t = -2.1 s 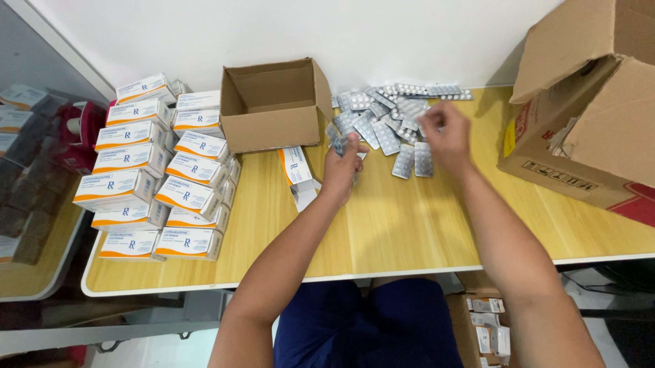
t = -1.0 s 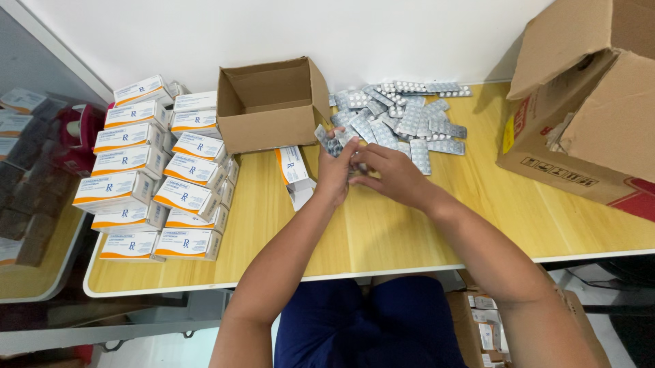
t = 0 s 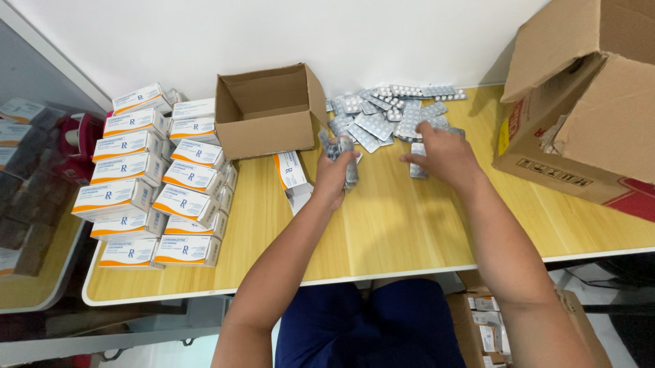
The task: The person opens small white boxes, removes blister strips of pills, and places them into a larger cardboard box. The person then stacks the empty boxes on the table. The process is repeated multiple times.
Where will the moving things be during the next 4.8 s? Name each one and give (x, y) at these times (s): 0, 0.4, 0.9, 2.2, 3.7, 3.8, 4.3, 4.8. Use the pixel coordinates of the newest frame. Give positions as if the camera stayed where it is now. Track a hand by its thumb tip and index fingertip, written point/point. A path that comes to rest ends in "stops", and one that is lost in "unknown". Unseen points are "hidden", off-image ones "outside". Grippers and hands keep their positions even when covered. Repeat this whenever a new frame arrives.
stack of silver blister strips: (339, 152) (339, 152) (344, 152) (347, 151) (371, 168) (371, 166) (377, 170) (373, 177)
silver blister strip: (419, 160) (382, 143) (362, 155) hidden hidden hidden hidden hidden
left hand: (355, 153)/(346, 139) (359, 147)/(350, 139) (366, 156)/(358, 141) (359, 146)/(349, 133) (384, 166)/(386, 173) (379, 162)/(385, 171) (356, 150)/(392, 158) (380, 160)/(386, 161)
right hand: (401, 160)/(417, 135) (384, 151)/(387, 138) (369, 160)/(374, 153) (429, 132)/(430, 121) (361, 201)/(358, 139) (360, 198)/(359, 136) (368, 201)/(366, 139) (367, 203)/(365, 143)

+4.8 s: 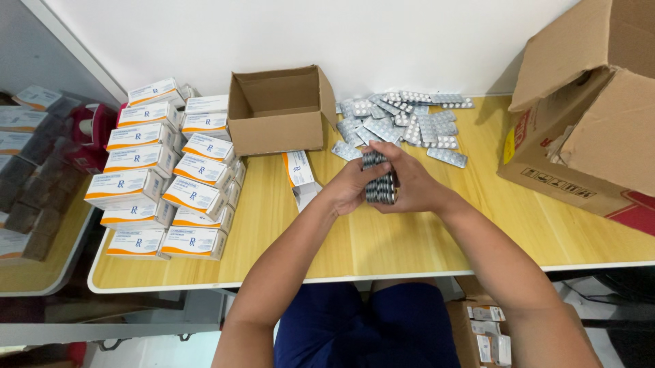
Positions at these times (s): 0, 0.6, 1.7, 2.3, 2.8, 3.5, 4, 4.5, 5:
stack of silver blister strips: (379, 178) (377, 174) (362, 158) (361, 157) (363, 156) (362, 155) (362, 154) (361, 154) (361, 160)
left hand: (385, 162)/(391, 163) (389, 167)/(391, 165) (373, 151)/(367, 146) (373, 151)/(366, 146) (373, 150)/(366, 146) (372, 149)/(365, 145) (369, 149)/(364, 144) (368, 148)/(363, 145) (370, 150)/(370, 147)
right hand: (372, 203)/(372, 144) (378, 204)/(366, 147) (381, 161)/(378, 153) (378, 164)/(379, 154) (378, 163)/(382, 152) (373, 170)/(379, 151) (370, 173)/(375, 147) (363, 178)/(372, 148) (361, 178)/(370, 149)

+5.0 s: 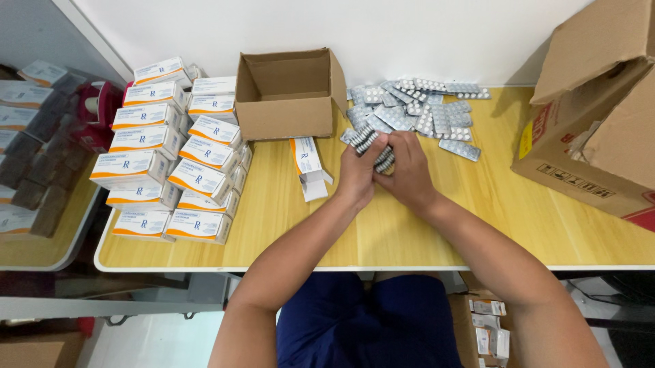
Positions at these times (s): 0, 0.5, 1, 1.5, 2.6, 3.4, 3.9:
stack of silver blister strips: (372, 148) (407, 123) (401, 130) (396, 148) (398, 138) stops
small white and orange medicine box: (309, 162) (311, 171) (353, 157) (369, 116) (355, 123) (358, 119) (367, 128)
left hand: (382, 138)/(382, 135) (312, 188)/(327, 162) (365, 151)/(358, 138) (366, 97)/(366, 100) (367, 119)/(368, 124) (371, 122)/(369, 128) (382, 129)/(381, 132)
right hand: (371, 166)/(383, 137) (400, 134)/(417, 118) (403, 139)/(397, 125) (392, 166)/(400, 138) (403, 140)/(396, 134) (396, 135)/(398, 134) (397, 133)/(408, 112)

